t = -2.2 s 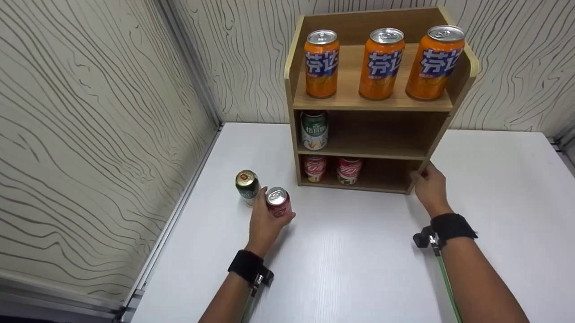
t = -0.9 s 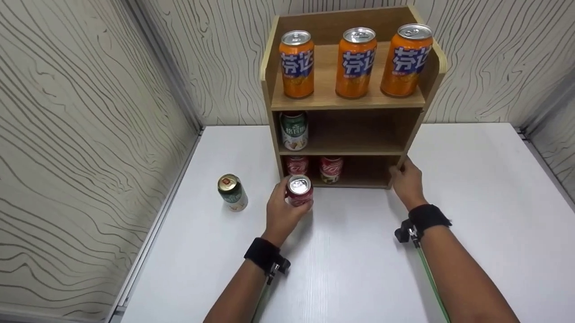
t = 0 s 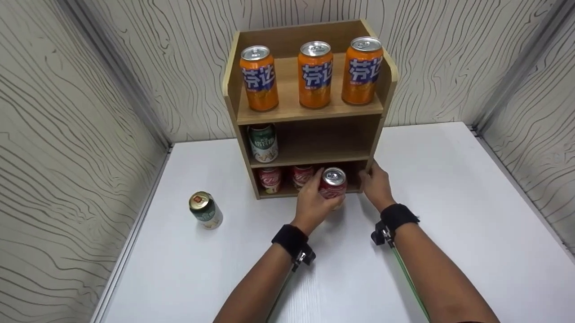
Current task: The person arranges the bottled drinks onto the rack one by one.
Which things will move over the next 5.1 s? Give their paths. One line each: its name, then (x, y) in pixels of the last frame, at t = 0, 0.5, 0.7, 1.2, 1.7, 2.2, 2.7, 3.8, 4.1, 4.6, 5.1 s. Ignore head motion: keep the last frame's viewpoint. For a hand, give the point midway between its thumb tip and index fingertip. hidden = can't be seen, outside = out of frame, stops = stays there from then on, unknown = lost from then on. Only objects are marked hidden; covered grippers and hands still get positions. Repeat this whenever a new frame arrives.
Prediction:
red drink can with silver top: (333, 183) (341, 178) stops
left hand: (338, 190) (350, 185) (350, 182) (352, 176) (357, 180) (355, 176) (353, 176) (348, 177) (347, 180) (343, 186) (327, 193)

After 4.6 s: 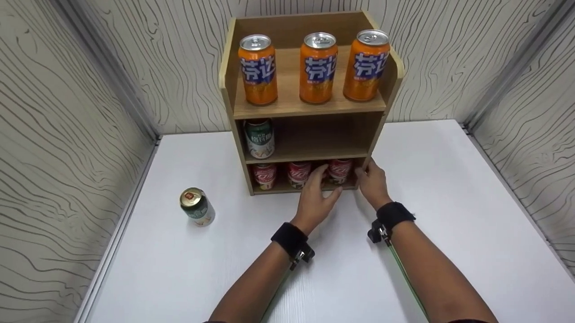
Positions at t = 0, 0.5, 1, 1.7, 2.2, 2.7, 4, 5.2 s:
green and white can with gold top: (197, 206) (197, 206) (197, 206) (197, 206) (197, 206) (197, 206) (195, 207) (211, 190)
left hand: (341, 184) (325, 191) (295, 189) (232, 185) (198, 189) (197, 201) (202, 211) (217, 193)

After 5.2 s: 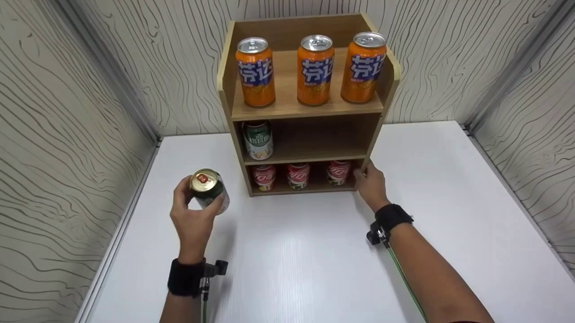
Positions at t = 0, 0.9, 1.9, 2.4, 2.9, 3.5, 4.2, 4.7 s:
green and white can with gold top: (209, 191) (263, 170) (308, 143) (313, 137) stops
left hand: (215, 194) (271, 171) (317, 143) (318, 132) (317, 125) (318, 124) (317, 127) (318, 128)

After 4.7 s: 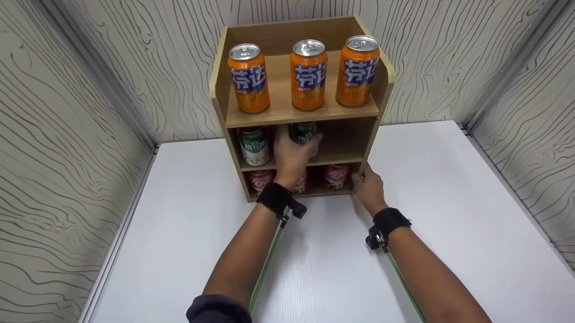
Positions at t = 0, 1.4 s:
left hand: (314, 133) (309, 162)

